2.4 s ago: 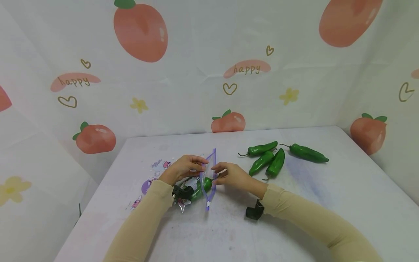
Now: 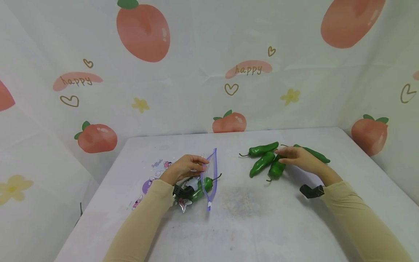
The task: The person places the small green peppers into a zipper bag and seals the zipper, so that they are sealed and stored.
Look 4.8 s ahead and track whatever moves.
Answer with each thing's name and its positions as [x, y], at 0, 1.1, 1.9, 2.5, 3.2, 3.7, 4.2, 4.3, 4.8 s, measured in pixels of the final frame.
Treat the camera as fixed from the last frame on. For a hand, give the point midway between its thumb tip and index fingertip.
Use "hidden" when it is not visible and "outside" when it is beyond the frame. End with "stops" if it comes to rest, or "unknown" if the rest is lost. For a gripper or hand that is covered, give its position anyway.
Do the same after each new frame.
small green pepper: [278, 167] [277, 168] [277, 168] [278, 168] [274, 160] [270, 155] [263, 160] [261, 160] [253, 168]
right hand: [276, 157] [276, 169] [276, 171] [277, 171] [273, 163] [269, 159] [261, 163] [259, 164] [251, 171]

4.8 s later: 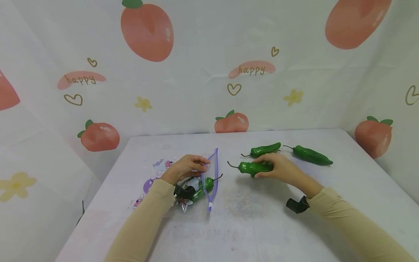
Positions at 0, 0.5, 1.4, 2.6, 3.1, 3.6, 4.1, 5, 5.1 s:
small green pepper: [255, 168] [247, 175] [239, 183] [225, 181] [221, 183] [217, 183] [213, 182] [208, 183] [208, 183]
right hand: [253, 172] [244, 179] [236, 186] [229, 185] [225, 187] [223, 190] [220, 188] [216, 188] [215, 187]

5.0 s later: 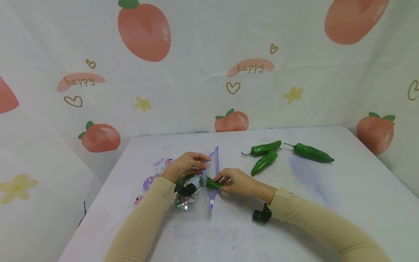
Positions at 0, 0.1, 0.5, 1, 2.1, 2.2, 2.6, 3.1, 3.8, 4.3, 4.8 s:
right hand: [216, 187] [215, 187] [212, 188] [211, 193] [212, 193] [213, 190] [224, 170] [249, 147] [266, 150] [267, 157] [268, 161]

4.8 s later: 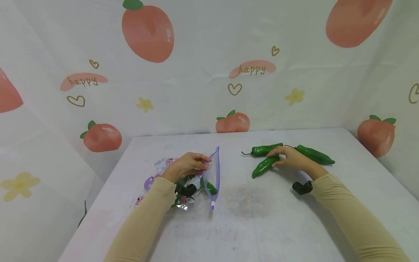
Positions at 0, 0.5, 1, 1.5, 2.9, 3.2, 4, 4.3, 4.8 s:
small green pepper: [265, 165] [264, 167] [264, 168] [263, 167] [259, 161] [256, 160] [246, 165] [243, 169] [239, 174]
right hand: [269, 162] [267, 167] [267, 167] [266, 167] [264, 162] [262, 161] [251, 167] [248, 170] [242, 175]

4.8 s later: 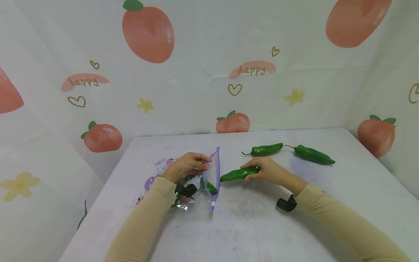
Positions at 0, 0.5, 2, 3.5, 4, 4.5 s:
small green pepper: [239, 174] [235, 180] [220, 181] [210, 183] stops
right hand: [242, 176] [238, 181] [229, 182] [216, 185] [215, 188] [215, 190]

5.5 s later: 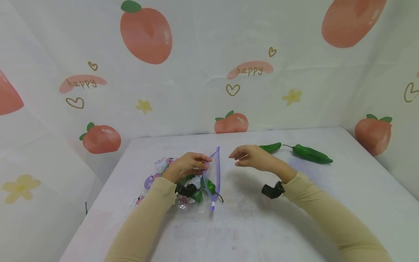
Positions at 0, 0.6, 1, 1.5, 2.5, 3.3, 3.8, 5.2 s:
small green pepper: [268, 148] [268, 148] [268, 148] [263, 150] [262, 152] [262, 152] [263, 153] [252, 167]
right hand: [231, 163] [254, 141] [258, 139] [260, 147] [262, 154] [263, 154] [264, 155] [252, 170]

